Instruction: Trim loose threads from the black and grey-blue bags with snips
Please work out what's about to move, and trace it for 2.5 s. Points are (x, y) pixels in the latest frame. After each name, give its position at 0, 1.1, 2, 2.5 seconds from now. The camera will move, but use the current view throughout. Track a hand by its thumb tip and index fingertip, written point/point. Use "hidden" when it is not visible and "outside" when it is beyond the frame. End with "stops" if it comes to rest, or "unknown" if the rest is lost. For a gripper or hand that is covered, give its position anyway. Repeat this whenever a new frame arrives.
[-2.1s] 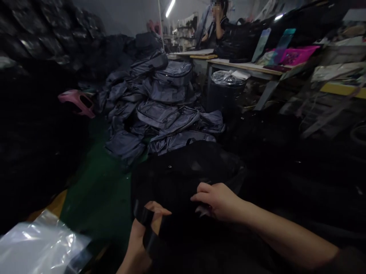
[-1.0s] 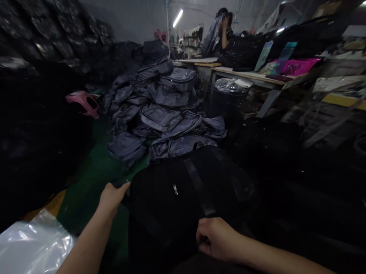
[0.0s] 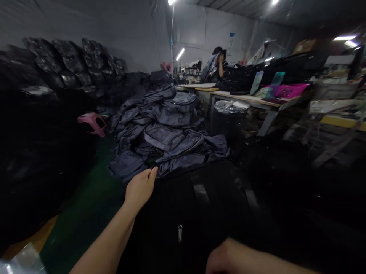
black backpack: (200, 221) (182, 231) (174, 236) (174, 234)
left hand: (157, 169)/(153, 182) (131, 208)/(126, 197) (149, 201)/(153, 197) (122, 186)/(118, 185)
right hand: outside (178, 190)/(190, 191) (176, 194)/(187, 196) (175, 193)/(189, 195)

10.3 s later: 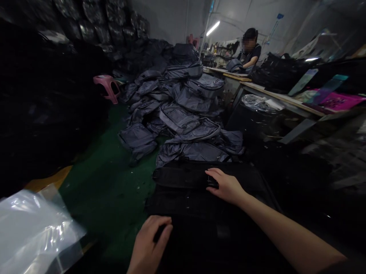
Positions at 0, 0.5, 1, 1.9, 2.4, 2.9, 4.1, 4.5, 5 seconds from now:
black backpack: (212, 219) (214, 217) (215, 218) (213, 219) (213, 220) (215, 220) (217, 226) (216, 226) (214, 221)
small thread snips: (211, 181) (213, 181) (213, 179) (185, 187) (183, 188) (197, 175) (180, 196) (169, 204) (169, 201)
left hand: (170, 228)/(172, 218) (179, 185)/(178, 183) (177, 187)/(176, 189) (174, 191)/(173, 186) (175, 191)/(173, 188) unknown
right hand: (210, 188)/(206, 172) (212, 190)/(207, 173) (206, 187)/(205, 170) (187, 192)/(186, 187) (185, 190)/(185, 190) (192, 176)/(192, 173) (176, 204)/(175, 196) (170, 208)/(171, 206) (168, 205)/(168, 201)

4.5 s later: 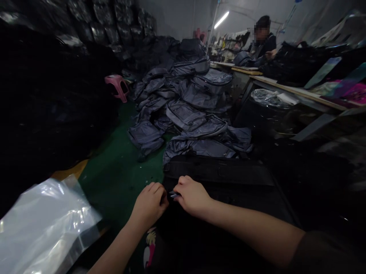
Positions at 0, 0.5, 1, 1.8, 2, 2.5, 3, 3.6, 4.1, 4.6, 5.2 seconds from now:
small thread snips: (175, 195) (175, 192) (258, 158) (256, 172) stops
left hand: (164, 196)/(165, 197) (149, 185)/(148, 184) (149, 186)/(152, 184) (154, 187)/(158, 184) (164, 192)/(159, 186) (177, 207)/(180, 191) (187, 213)/(187, 196) (139, 196)/(142, 195) (144, 191)/(147, 195) (156, 180)/(156, 180) (162, 175)/(161, 174)
right hand: (176, 199)/(177, 196) (174, 195)/(174, 192) (248, 159)/(253, 154) (251, 170)/(251, 170) stops

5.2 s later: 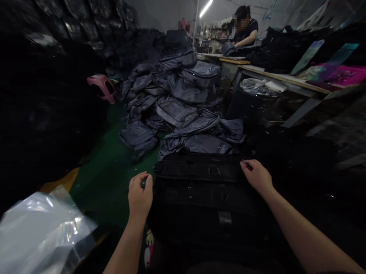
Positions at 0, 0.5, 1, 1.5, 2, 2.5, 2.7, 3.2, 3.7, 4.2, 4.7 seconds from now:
left hand: (150, 177)/(150, 176) (152, 176)/(152, 175) (160, 174)/(156, 168) (162, 174)/(159, 163) (163, 168)/(154, 162) (165, 167)/(157, 165) (164, 168)/(157, 168) (163, 170)/(156, 173) stops

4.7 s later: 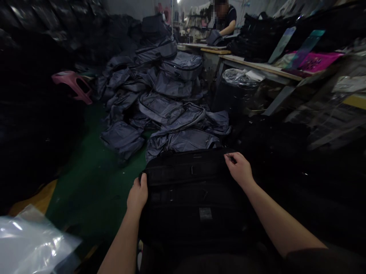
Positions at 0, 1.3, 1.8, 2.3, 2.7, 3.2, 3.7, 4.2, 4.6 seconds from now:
left hand: (144, 175)/(141, 178) (145, 175)/(141, 178) (145, 175)/(142, 179) (145, 175)/(142, 179) (145, 175)/(143, 179) (145, 175)/(143, 180) (155, 178)/(151, 173) (208, 198)/(206, 190) (199, 193)/(197, 189)

